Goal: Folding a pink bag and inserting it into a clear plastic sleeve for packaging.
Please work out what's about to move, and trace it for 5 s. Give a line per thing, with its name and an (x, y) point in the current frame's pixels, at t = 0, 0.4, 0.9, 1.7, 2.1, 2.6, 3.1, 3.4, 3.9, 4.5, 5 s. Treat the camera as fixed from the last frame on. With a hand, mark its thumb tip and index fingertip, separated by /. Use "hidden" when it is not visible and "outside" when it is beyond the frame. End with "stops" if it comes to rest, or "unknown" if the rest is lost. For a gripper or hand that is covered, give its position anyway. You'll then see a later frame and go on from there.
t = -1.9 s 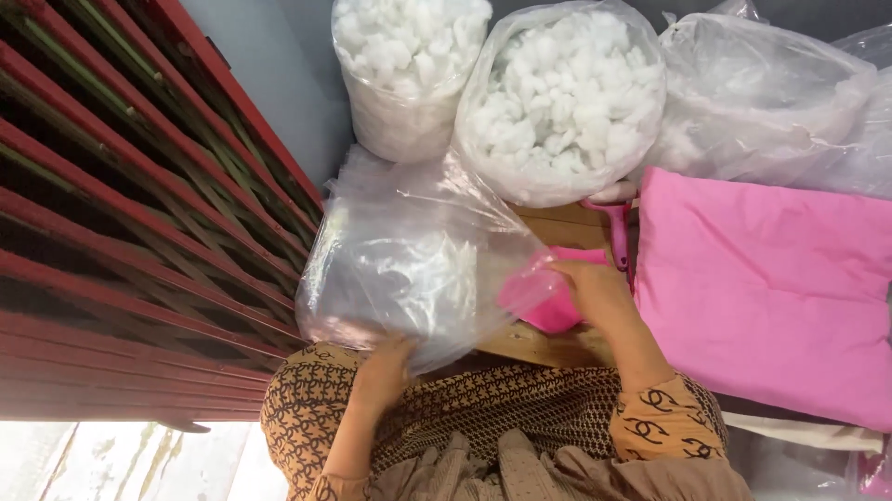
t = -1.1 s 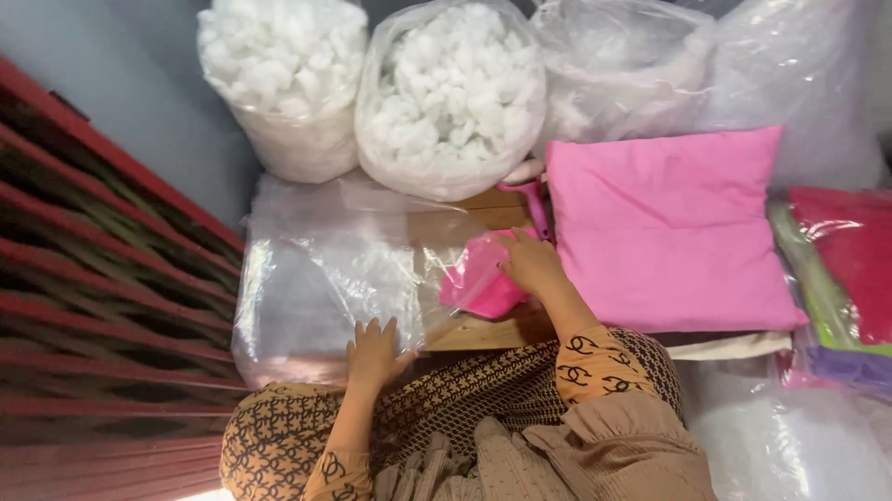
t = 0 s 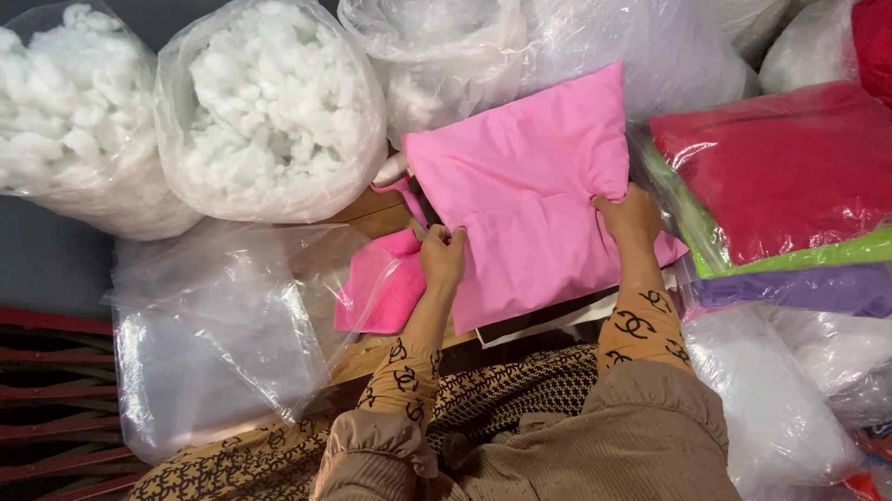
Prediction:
light pink stuffed fabric bag: (537, 202) (516, 186) (481, 206) (340, 323) (328, 388) (340, 292) (345, 294) (357, 291) (351, 304) (295, 322) (281, 343)
clear plastic sleeve: (251, 317) (251, 317) (251, 317) (212, 330) (210, 317) (190, 328) (179, 329) (191, 317) (209, 288) (162, 309) (152, 328)
left hand: (464, 232)/(456, 236) (505, 216)/(506, 225) (450, 268)/(451, 255) (286, 343)/(296, 340) (226, 327)/(240, 325) (265, 331)/(268, 324) (271, 338)/(270, 325) (306, 348)/(307, 334) (317, 328)/(315, 318) (282, 298)/(280, 279) (298, 309)/(294, 289)
right hand: (594, 201)/(622, 190) (541, 204)/(562, 167) (499, 229)/(488, 190) (420, 307)/(373, 278) (398, 348)/(358, 343) (380, 279)/(352, 264) (337, 310)/(301, 296) (335, 329)/(335, 318) (386, 257)/(413, 216) (348, 315)/(331, 302) (355, 293)/(365, 292)

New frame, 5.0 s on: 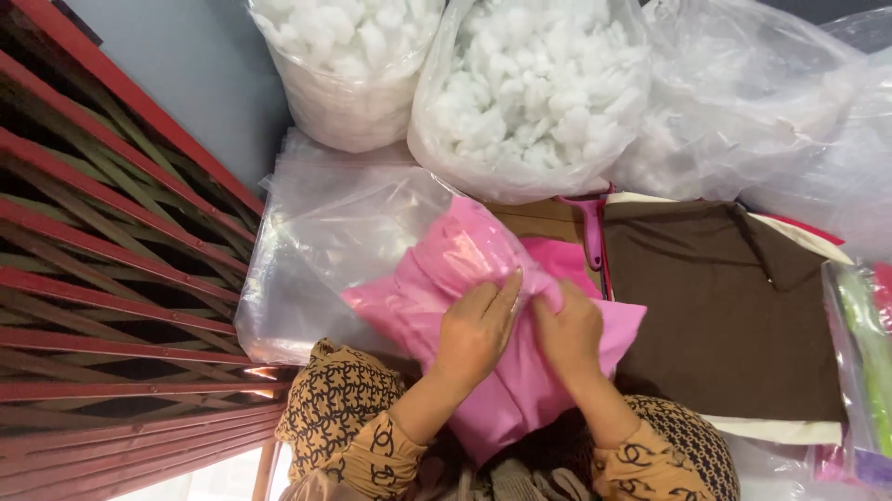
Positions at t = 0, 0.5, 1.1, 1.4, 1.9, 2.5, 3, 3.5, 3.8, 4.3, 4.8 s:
light pink stuffed fabric bag: (491, 323) (509, 302) (530, 276) (502, 281) (493, 295) (469, 303) (489, 282) (509, 284) (509, 278) (501, 266) (488, 272)
clear plastic sleeve: (390, 253) (411, 220) (405, 224) (398, 249) (411, 241) (391, 255) (421, 212) (445, 215) (449, 214) (446, 226) (404, 234)
left hand: (513, 296)/(518, 275) (444, 291)/(451, 265) (443, 308)/(435, 315) (467, 335)/(457, 342) (501, 299)/(492, 274) (501, 282)/(503, 251) (515, 320)/(536, 295) (467, 324)/(445, 292) (457, 327)/(444, 311) (465, 320)/(455, 315) (467, 324)/(462, 322)
right hand: (538, 296)/(543, 299) (556, 269)/(601, 222) (531, 299)/(505, 283) (485, 347)/(462, 319) (545, 271)/(560, 250) (526, 291)/(528, 289) (594, 281)/(593, 276) (474, 383)/(487, 331) (485, 399)/(475, 344) (562, 347)/(544, 311) (554, 348)/(536, 311)

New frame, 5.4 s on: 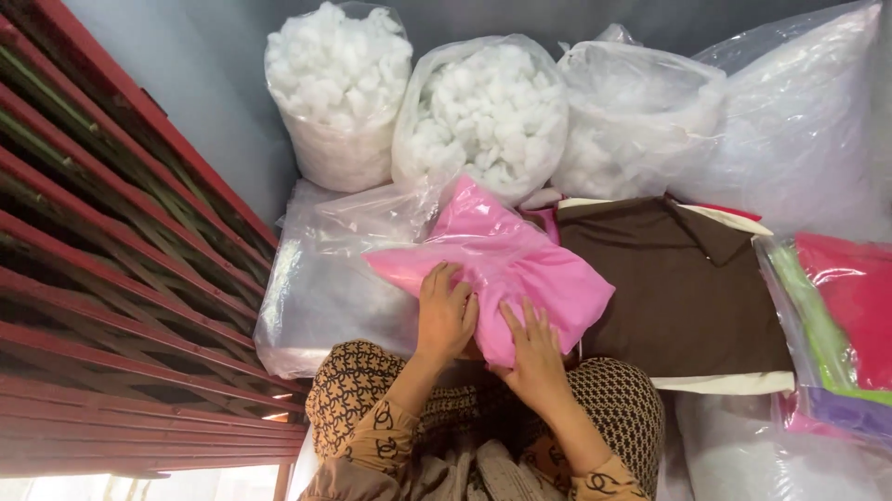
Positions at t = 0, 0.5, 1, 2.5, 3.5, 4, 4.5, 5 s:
light pink stuffed fabric bag: (499, 267) (542, 259) (583, 216) (491, 275) (471, 273) (449, 274) (452, 278) (446, 268)
clear plastic sleeve: (425, 234) (462, 229) (537, 151) (475, 236) (430, 269) (398, 253) (425, 263) (425, 261)
left hand: (473, 294)/(468, 292) (549, 279)/(543, 282) (539, 314)/(535, 322) (554, 297)/(551, 297) (400, 318)/(396, 307) (408, 243)/(359, 195) (468, 336)/(458, 294) (472, 293)/(475, 268)
right hand: (487, 366)/(502, 303) (573, 297)/(573, 268) (591, 335)/(576, 308) (551, 289)/(539, 286) (516, 225)/(496, 232) (554, 233)/(563, 246) (479, 314)/(486, 289) (483, 335)/(472, 315)

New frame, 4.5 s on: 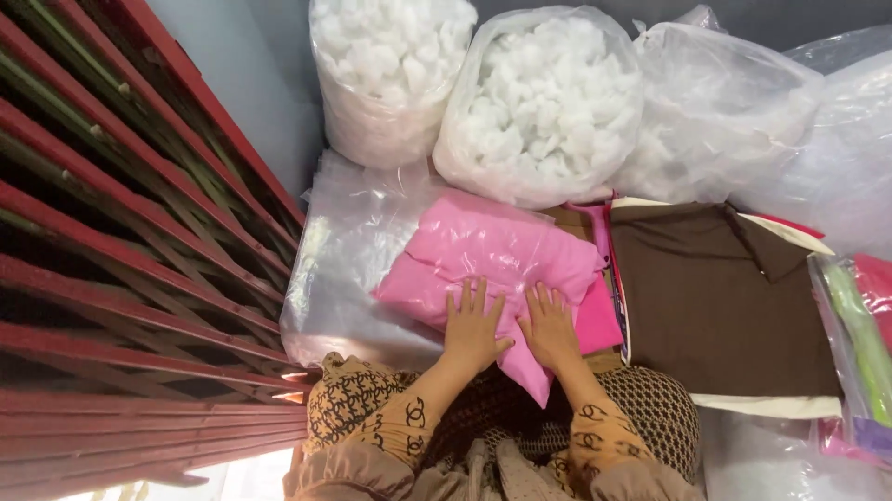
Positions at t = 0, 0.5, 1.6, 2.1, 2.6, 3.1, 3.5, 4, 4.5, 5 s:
light pink stuffed fabric bag: (495, 276) (489, 265) (463, 281) (441, 282) (425, 266) (465, 256) (468, 264) (448, 257) (449, 264) (440, 256)
clear plastic sleeve: (467, 257) (467, 255) (439, 266) (414, 277) (400, 254) (451, 252) (457, 260) (444, 258) (446, 264) (440, 256)
left hand: (513, 341)/(503, 295) (523, 299)/(527, 271) (509, 326)/(503, 325) (492, 254)/(476, 224) (527, 280)/(534, 269) (512, 321)/(489, 297) (513, 361)/(486, 356) (511, 336)/(504, 332) (525, 350)/(499, 323) (523, 337)/(518, 330)
right hand: (520, 316)/(528, 289) (520, 337)/(511, 315) (549, 273)/(571, 280) (493, 283)/(523, 257) (495, 275)/(517, 256) (535, 294)/(566, 276) (511, 339)/(518, 330) (520, 332)/(517, 331) (538, 321)/(534, 304) (495, 274)/(494, 247)

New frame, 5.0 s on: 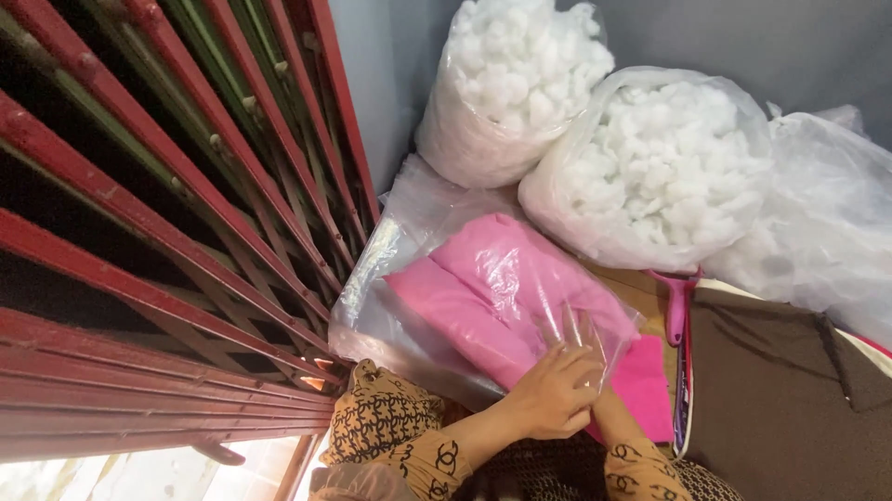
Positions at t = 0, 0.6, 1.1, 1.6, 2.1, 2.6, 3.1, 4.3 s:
light pink stuffed fabric bag: (509, 299) (514, 305) (509, 288) (562, 312) (503, 318) (529, 317) (524, 302) (526, 315)
clear plastic sleeve: (509, 299) (513, 310) (509, 288) (565, 317) (509, 326) (535, 323) (532, 310) (532, 323)
small hot pink cloth: (641, 387) (641, 387) (641, 387) (641, 387) (641, 387) (658, 362) (680, 347) (680, 347)
left hand: (586, 413)/(581, 403) (568, 350)/(563, 357) (436, 287)/(437, 278) (366, 291)/(399, 299) (349, 266)/(341, 262) (529, 360)/(515, 311) (580, 444)/(597, 381) (568, 387)/(575, 365)
right hand: (559, 331)/(563, 302) (577, 377)/(578, 362) (548, 351)/(540, 327) (734, 272)/(713, 292) (657, 326)/(664, 323) (663, 366)/(672, 336) (617, 381)/(615, 358) (571, 379)/(573, 360)

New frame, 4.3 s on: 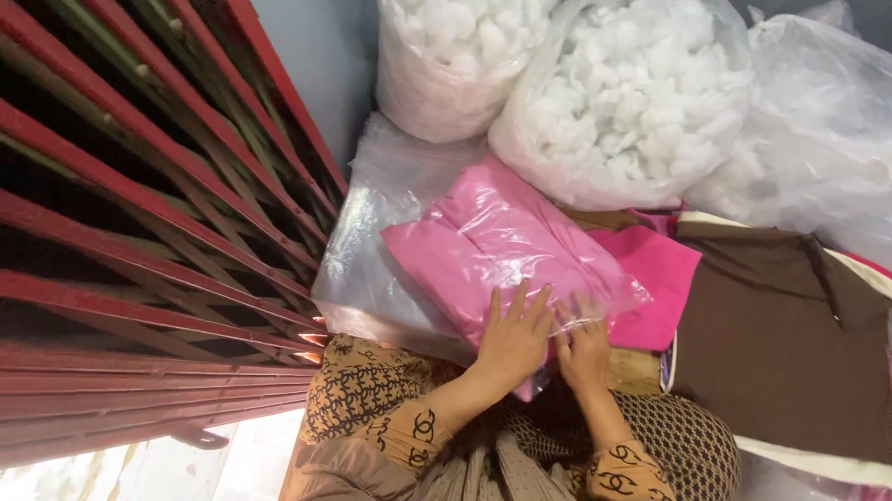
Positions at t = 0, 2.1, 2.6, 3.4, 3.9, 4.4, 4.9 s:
light pink stuffed fabric bag: (502, 264) (482, 258) (487, 256) (514, 255) (512, 279) (504, 279) (505, 283)
clear plastic sleeve: (509, 271) (492, 267) (497, 264) (514, 265) (517, 284) (510, 287) (512, 292)
left hand: (547, 331)/(553, 309) (500, 299)/(479, 263) (496, 305)/(476, 264) (447, 234)/(454, 240) (339, 241)/(341, 227) (502, 281)/(484, 243) (502, 274)/(478, 244)
right hand: (553, 323)/(554, 304) (581, 282)/(569, 263) (594, 270)/(600, 271) (572, 256)/(564, 245) (500, 380)/(469, 360) (523, 297)/(538, 267) (551, 282)/(545, 263)

